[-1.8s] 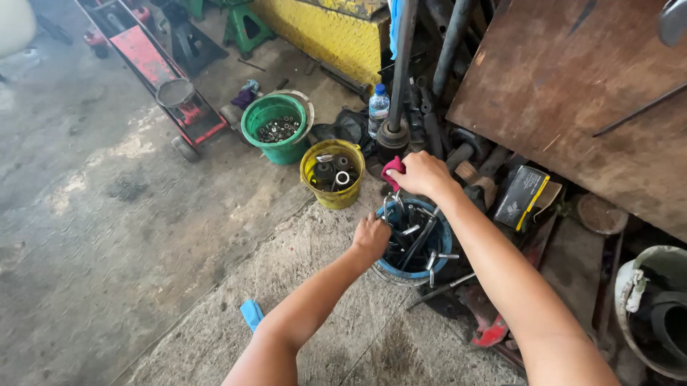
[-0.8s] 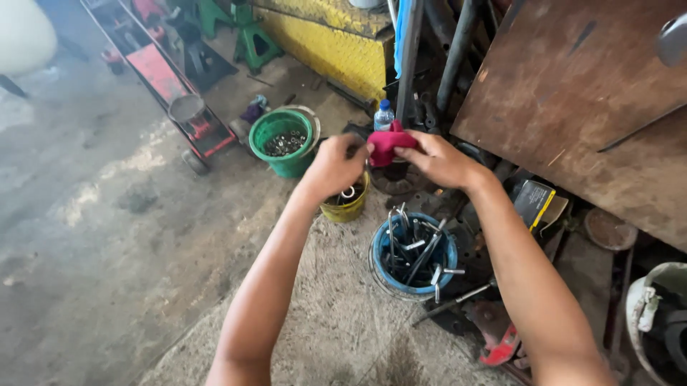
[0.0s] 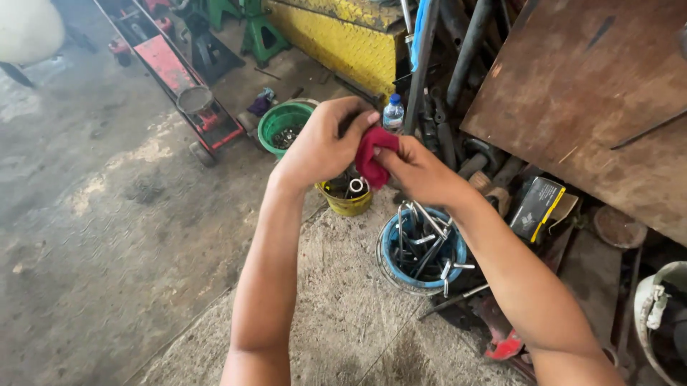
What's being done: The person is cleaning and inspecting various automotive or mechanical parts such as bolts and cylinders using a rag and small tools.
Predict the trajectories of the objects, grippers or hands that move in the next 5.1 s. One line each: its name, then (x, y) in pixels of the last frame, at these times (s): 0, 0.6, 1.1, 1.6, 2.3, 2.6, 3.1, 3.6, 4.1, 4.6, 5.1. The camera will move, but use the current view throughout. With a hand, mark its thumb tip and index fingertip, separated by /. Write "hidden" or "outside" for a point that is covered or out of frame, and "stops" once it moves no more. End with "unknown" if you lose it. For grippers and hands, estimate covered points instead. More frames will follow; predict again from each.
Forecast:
magenta rag: (375, 153) (367, 169) (385, 146) (421, 104) (428, 105) (414, 113) (386, 146) (403, 115) (386, 110) (362, 132) (368, 146)
thin L-shaped socket wrench: (399, 178) (348, 148) (376, 137) (421, 127) (402, 147) (387, 142) (364, 157) (387, 169) (389, 154) (368, 148) (353, 130)
left hand: (374, 117)/(373, 123) (298, 83)/(299, 99) (342, 105)/(347, 106) (369, 95)/(419, 111) (388, 133)/(394, 155) (389, 123)/(399, 140) (371, 140)/(374, 148) (390, 150)/(403, 137) (367, 106)/(381, 83) (353, 92)/(357, 94) (326, 82)/(329, 87)
right hand: (374, 153)/(367, 167) (372, 180)/(368, 174) (401, 159)/(397, 133) (420, 105)/(405, 98) (435, 99)/(415, 100) (426, 103)/(406, 97) (398, 127)/(374, 148) (410, 123)/(387, 131) (383, 119)/(377, 103) (365, 146)/(367, 123) (374, 158)/(374, 139)

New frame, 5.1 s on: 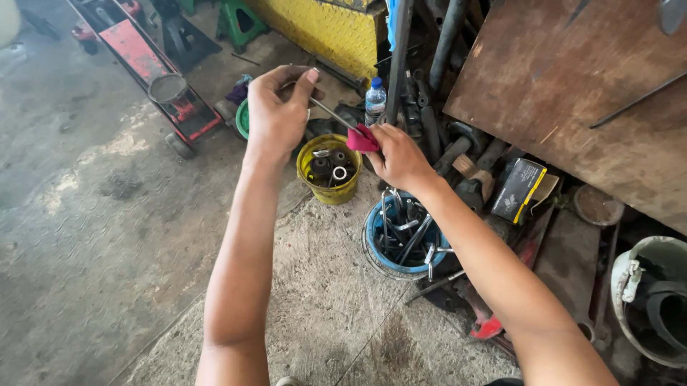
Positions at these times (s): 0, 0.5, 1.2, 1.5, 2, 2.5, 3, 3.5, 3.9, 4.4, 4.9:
magenta rag: (362, 139) (401, 171) (418, 200) (416, 201) (417, 199) (417, 190) (408, 185) (399, 157) (387, 140) (374, 127) (391, 139)
thin L-shaped socket wrench: (346, 123) (391, 171) (391, 220) hidden hidden hidden hidden hidden hidden hidden hidden
steel L-shaped socket wrench: hidden hidden hidden hidden hidden hidden (385, 218) (377, 195) (368, 137) (372, 135) (368, 164)
left hand: (315, 73)/(318, 78) (375, 145)/(381, 144) (398, 224)/(398, 222) (382, 221)/(385, 220) (393, 245)/(390, 248) (382, 229)/(383, 228) (382, 232)/(383, 233) (373, 175)/(381, 166) (370, 108)/(363, 98) (365, 96)/(356, 101) (368, 112)/(359, 116)
right hand: (369, 153)/(368, 132) (402, 179)/(406, 172) (428, 208)/(431, 202) (432, 206)/(431, 202) (427, 207)/(430, 203) (418, 198)/(426, 192) (408, 191)/(418, 184) (410, 158)/(400, 150) (397, 160)/(395, 125) (380, 134)/(382, 98) (419, 121)/(373, 122)

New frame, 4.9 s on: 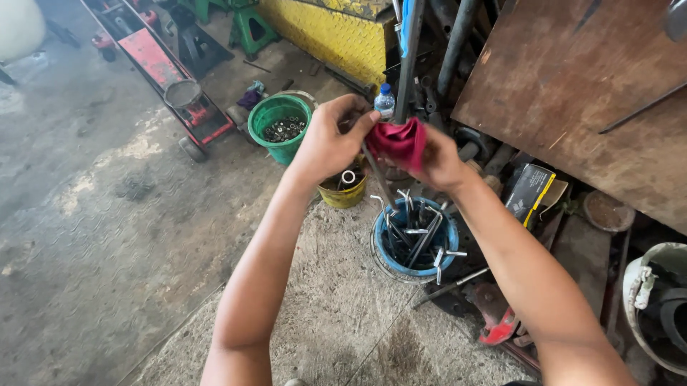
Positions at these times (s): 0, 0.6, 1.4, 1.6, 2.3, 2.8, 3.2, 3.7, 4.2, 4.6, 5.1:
magenta rag: (397, 143) (401, 127) (363, 154) (366, 164) (356, 176) (373, 184) (360, 190) (349, 176) (360, 193) (350, 190) (349, 205)
steel L-shaped socket wrench: (375, 166) (390, 165) (374, 152) (384, 167) (356, 165) (353, 166) (361, 173) (354, 178) (337, 170) (359, 187) (313, 171)
left hand: (375, 115)/(366, 119) (376, 112)/(379, 108) (353, 114)/(350, 104) (362, 120)/(355, 119) (348, 115)/(335, 139) (322, 101)/(317, 128) (384, 93)/(370, 126) (335, 85)/(328, 133) (288, 90)/(296, 129) (320, 99)/(342, 134) (234, 82)/(261, 125)
right hand: (424, 125)/(380, 125) (404, 114)/(365, 130) (368, 159)/(376, 141) (368, 169)/(377, 152) (355, 176)/(367, 169) (368, 182)/(366, 192) (358, 183)/(346, 189) (347, 170)/(331, 179) (358, 188)/(360, 204) (352, 180)/(349, 196) (340, 197)/(352, 214)

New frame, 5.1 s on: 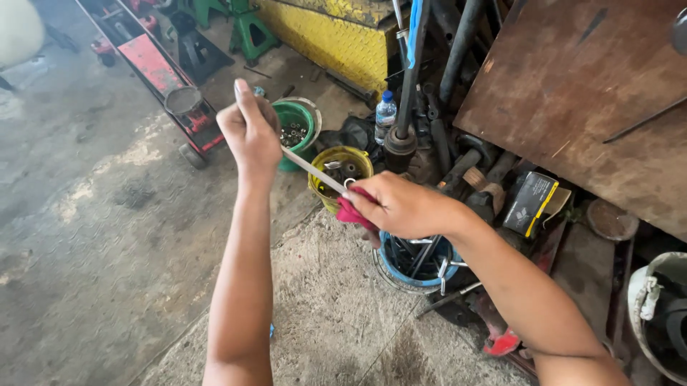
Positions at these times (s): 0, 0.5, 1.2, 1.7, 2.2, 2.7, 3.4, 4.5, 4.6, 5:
magenta rag: (355, 209) (370, 201) (360, 188) (370, 199) (374, 174) (388, 154) (422, 145) (418, 169) (427, 163) (453, 153)
steel L-shaped socket wrench: (319, 175) (344, 165) (361, 171) (330, 158) (383, 175) (395, 146) (440, 168) (409, 146) (417, 144) (467, 173)
left hand: (238, 85)/(265, 128) (246, 69)/(262, 117) (328, 82)/(328, 132) (242, 77)/(253, 123) (357, 98)/(355, 138) (374, 83)/(368, 110) (432, 113)/(416, 128) (387, 92)/(376, 113) (398, 98)/(390, 117) (458, 126)/(449, 144)
right hand: (346, 202)/(358, 219) (361, 187)/(371, 205) (357, 171)/(350, 188) (363, 181)/(355, 203) (377, 154)/(363, 165) (385, 158)/(377, 149) (418, 143)/(412, 152) (418, 169)/(411, 178) (425, 159)/(418, 171) (451, 145)/(438, 149)

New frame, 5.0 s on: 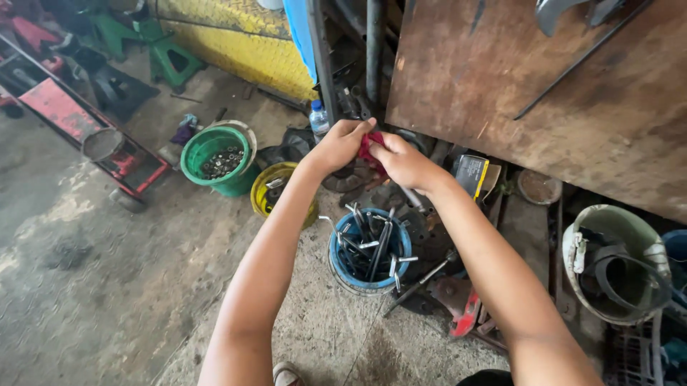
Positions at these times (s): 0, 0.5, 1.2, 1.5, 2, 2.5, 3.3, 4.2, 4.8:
magenta rag: (372, 149) (365, 155) (360, 161) (372, 142) (370, 148) (369, 142) (372, 163) (369, 182) (369, 187)
steel L-shaped socket wrench: (391, 165) (354, 138) (347, 135) (386, 163) (386, 155) (381, 147) (365, 149) (369, 172) (368, 170)
left hand: (373, 122)/(372, 140) (329, 90)/(329, 113) (321, 81)/(326, 104) (373, 109)/(369, 132) (360, 109)/(363, 124) (368, 90)/(364, 110) (346, 113)/(351, 127) (365, 146)/(362, 156) (365, 140)/(362, 147)
right hand: (368, 142)/(359, 148) (360, 154)/(358, 165) (355, 157)/(343, 163) (369, 138)/(364, 150) (369, 141)/(362, 154) (368, 136)/(361, 146) (369, 154)/(361, 164) (372, 176)/(362, 179) (373, 175)/(362, 180)

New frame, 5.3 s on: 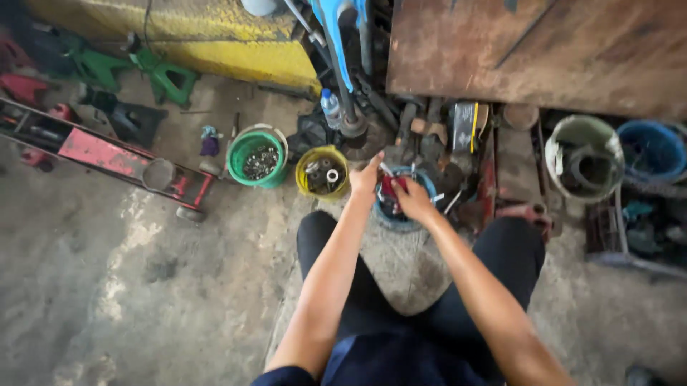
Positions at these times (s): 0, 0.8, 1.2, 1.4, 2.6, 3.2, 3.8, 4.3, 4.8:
magenta rag: (392, 188) (444, 188) (442, 181) (435, 178) (408, 181) (412, 143) (403, 156) (388, 188) (406, 142)
steel L-shaped socket wrench: (391, 178) (399, 167) (410, 195) hidden hidden hidden hidden hidden hidden
long steel socket wrench: hidden hidden hidden hidden hidden (423, 204) (410, 172) (362, 148) (410, 183)
left hand: (382, 154)/(379, 156) (377, 146)/(379, 148) (416, 188)/(417, 186) (426, 202)/(425, 201) (433, 209)/(421, 196) (424, 186)/(422, 183) (399, 134)/(399, 126) (334, 99)/(342, 94) (391, 146)/(403, 139)
right hand: (393, 181)/(391, 184) (442, 185)/(454, 188) (442, 178)/(450, 178) (434, 177)/(442, 177) (409, 179)/(416, 176) (412, 141)/(420, 142) (403, 149)/(395, 155) (389, 178)/(385, 194) (417, 138)/(406, 147)

